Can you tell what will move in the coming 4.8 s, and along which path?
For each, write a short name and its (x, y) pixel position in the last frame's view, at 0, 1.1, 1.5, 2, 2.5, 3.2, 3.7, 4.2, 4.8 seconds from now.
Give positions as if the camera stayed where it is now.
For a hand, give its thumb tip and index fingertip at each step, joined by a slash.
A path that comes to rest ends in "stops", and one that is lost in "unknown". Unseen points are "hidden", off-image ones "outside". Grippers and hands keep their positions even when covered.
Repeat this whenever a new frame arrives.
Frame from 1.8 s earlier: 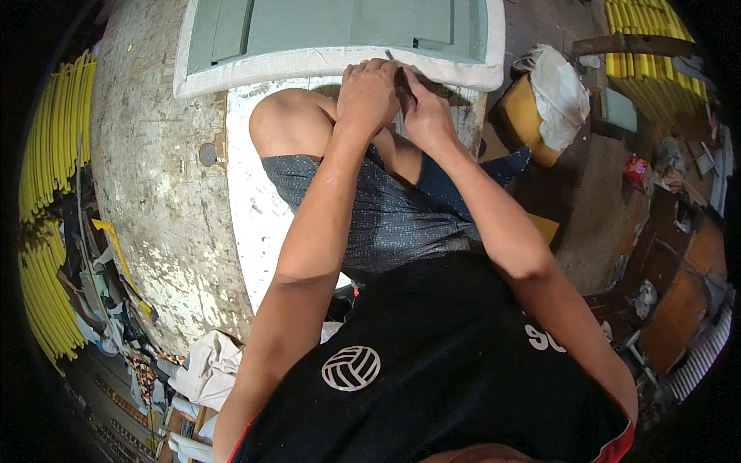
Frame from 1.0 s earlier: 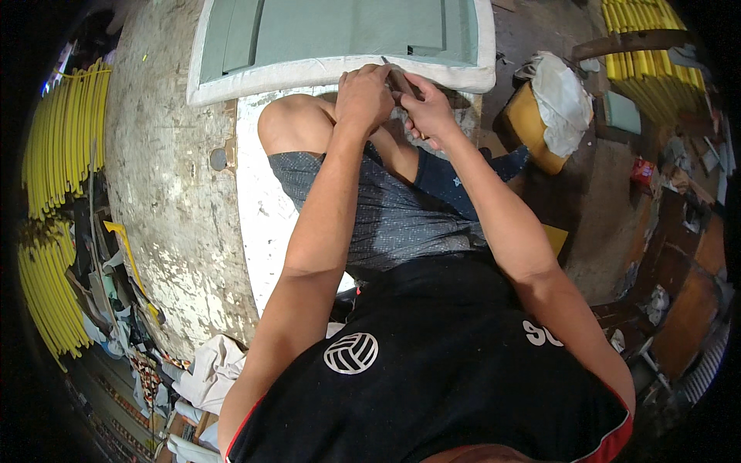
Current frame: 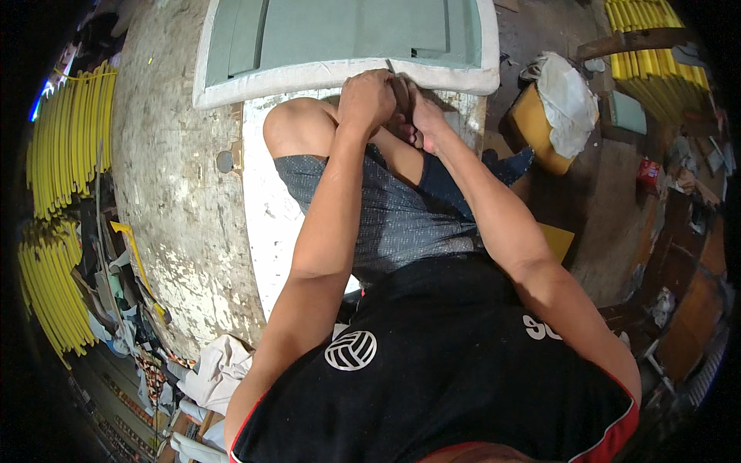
wooden-handled pronged tool: (401, 89) (401, 83) (399, 89) (400, 87) (401, 85) (443, 84) (402, 87) stops
left hand: (387, 82)/(390, 74) (376, 74)/(375, 58) (377, 87)/(368, 61) unknown
right hand: (412, 84)/(396, 105) (402, 88)/(401, 102) (401, 104)/(409, 96) (400, 104)/(409, 90) (405, 90)/(408, 87) (443, 83)/(440, 105) (408, 86)/(400, 106) (409, 89)/(398, 100) (410, 87)/(397, 99)

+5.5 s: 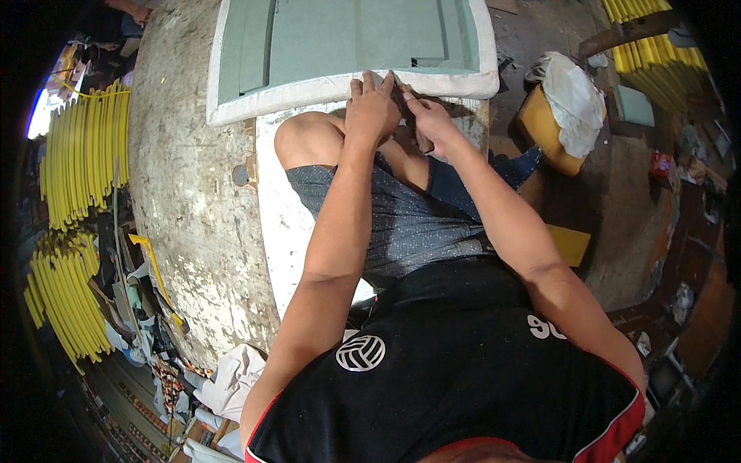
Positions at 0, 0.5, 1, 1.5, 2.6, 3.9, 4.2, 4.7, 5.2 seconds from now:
wooden-handled pronged tool: (408, 98) (410, 94) (414, 99) (417, 108) (428, 90) (415, 94) (417, 98) (413, 90) (470, 104)
right hand: (408, 96)/(405, 111) (409, 103)/(420, 95) (415, 112)/(423, 103) (418, 96)/(406, 108) (431, 80)/(425, 91) (423, 109)/(419, 84) (419, 95)/(413, 93) (419, 99)/(424, 81) (456, 120)/(470, 119)

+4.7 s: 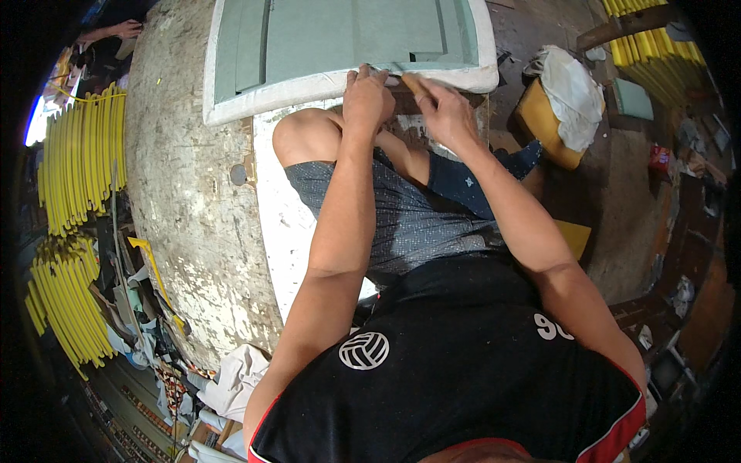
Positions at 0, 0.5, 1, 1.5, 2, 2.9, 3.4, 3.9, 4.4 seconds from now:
wooden-handled pronged tool: (413, 84) (471, 98) (457, 110) (479, 123) (482, 119) (489, 119) (489, 115) (491, 120) (480, 116)
green panel with white fabric border: (352, 31) (352, 31) (352, 31) (352, 31) (352, 31) (352, 31) outside outside outside
left hand: (380, 87)/(382, 70) (388, 90)/(393, 64) (353, 82)/(345, 66) (357, 82)/(352, 69) (356, 83)/(354, 71) (367, 88)/(365, 72) (375, 86)/(371, 68) (396, 90)/(387, 65) (398, 69)/(380, 56)
right hand: (419, 93)/(425, 75) (457, 114)/(471, 113) (448, 126)/(460, 124) (471, 139)/(480, 130) (474, 134)/(483, 129) (476, 130)/(488, 128) (475, 129)/(488, 123) (478, 132)/(489, 123) (473, 131)/(484, 117)

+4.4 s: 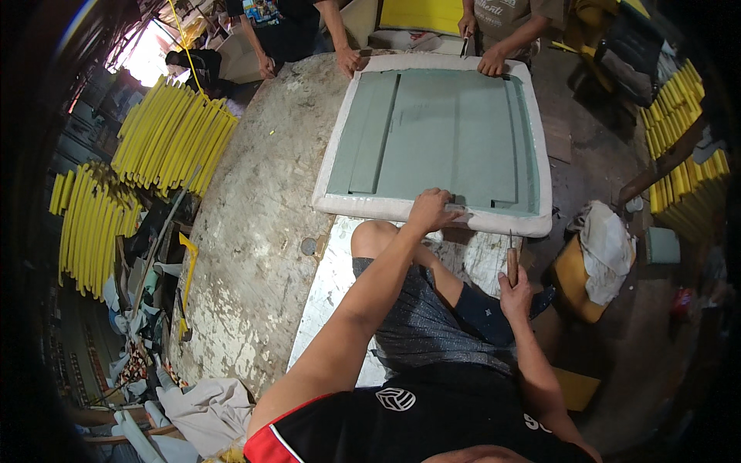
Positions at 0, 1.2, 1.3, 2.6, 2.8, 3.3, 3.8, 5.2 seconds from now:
green panel with white fabric border: (440, 132) (438, 133) (437, 133) (431, 138) (435, 135) (432, 173) stops
left hand: (459, 212)/(449, 198) (465, 220)/(458, 205) (465, 220)/(457, 205) (466, 217)/(458, 205) (466, 217)/(458, 205) (465, 217)/(457, 205) (465, 217)/(458, 202) (467, 217)/(465, 206)

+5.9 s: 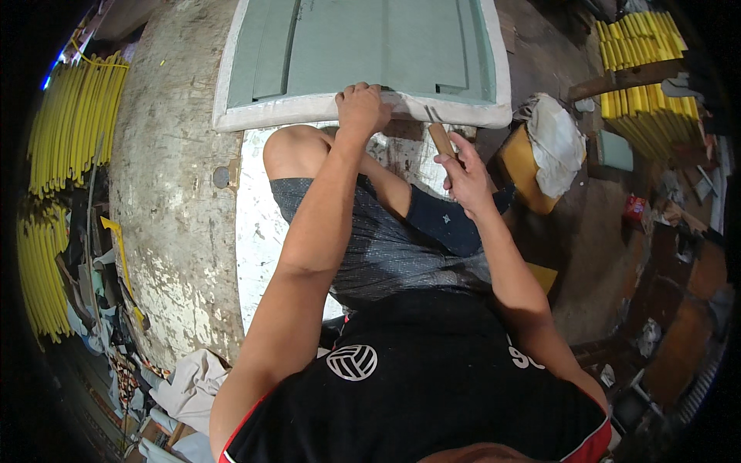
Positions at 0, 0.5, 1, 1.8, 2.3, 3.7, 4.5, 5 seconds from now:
wooden-handled pronged tool: (441, 139) (417, 126) (410, 122) (408, 128) (411, 120) (409, 125) (424, 109) (425, 135)
left hand: (390, 105)/(375, 92) (390, 119)/(366, 89) (398, 108)/(366, 90) (397, 106)/(371, 91) (398, 104)/(370, 90) (385, 117)/(372, 85) (372, 113)/(371, 83) (386, 124)/(396, 98)
right hand: (442, 156)/(449, 136) (422, 145)/(425, 122) (419, 134)/(416, 117) (405, 138)/(413, 120) (417, 131)/(417, 116) (418, 122)/(411, 144) (433, 102)/(411, 119) (431, 149)/(438, 134)

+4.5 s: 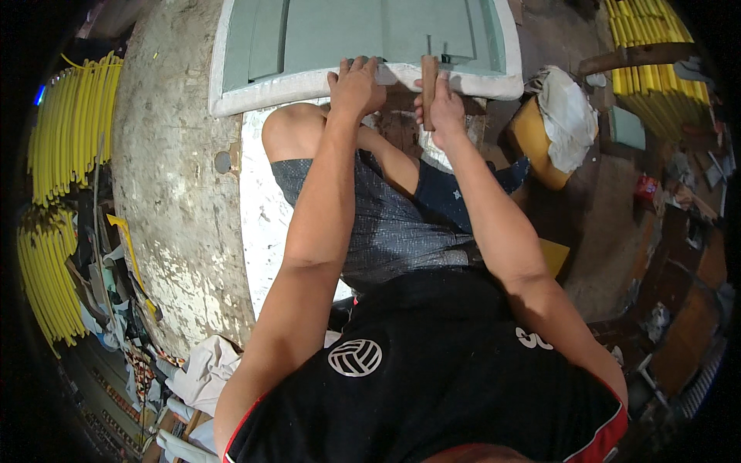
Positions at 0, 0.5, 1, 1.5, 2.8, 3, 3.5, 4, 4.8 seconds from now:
wooden-handled pronged tool: (430, 81) (432, 108) (423, 94) (440, 95) (426, 92) (424, 93) (425, 89) (420, 88) (421, 97)
left hand: (376, 87)/(373, 56) (391, 97)/(400, 71) (394, 82)/(391, 68) (389, 83)/(399, 61) (410, 81)/(379, 65) (413, 81)/(379, 66) (411, 81)/(378, 63) (402, 81)/(378, 64) (398, 80)/(377, 62)
right hand: (439, 74)/(416, 92) (439, 122)/(446, 107) (428, 106)/(434, 90) (444, 107)/(449, 88) (434, 100)/(437, 86) (428, 106)/(430, 91) (427, 117)/(424, 90) (426, 114)/(423, 86) (420, 110)/(433, 94)

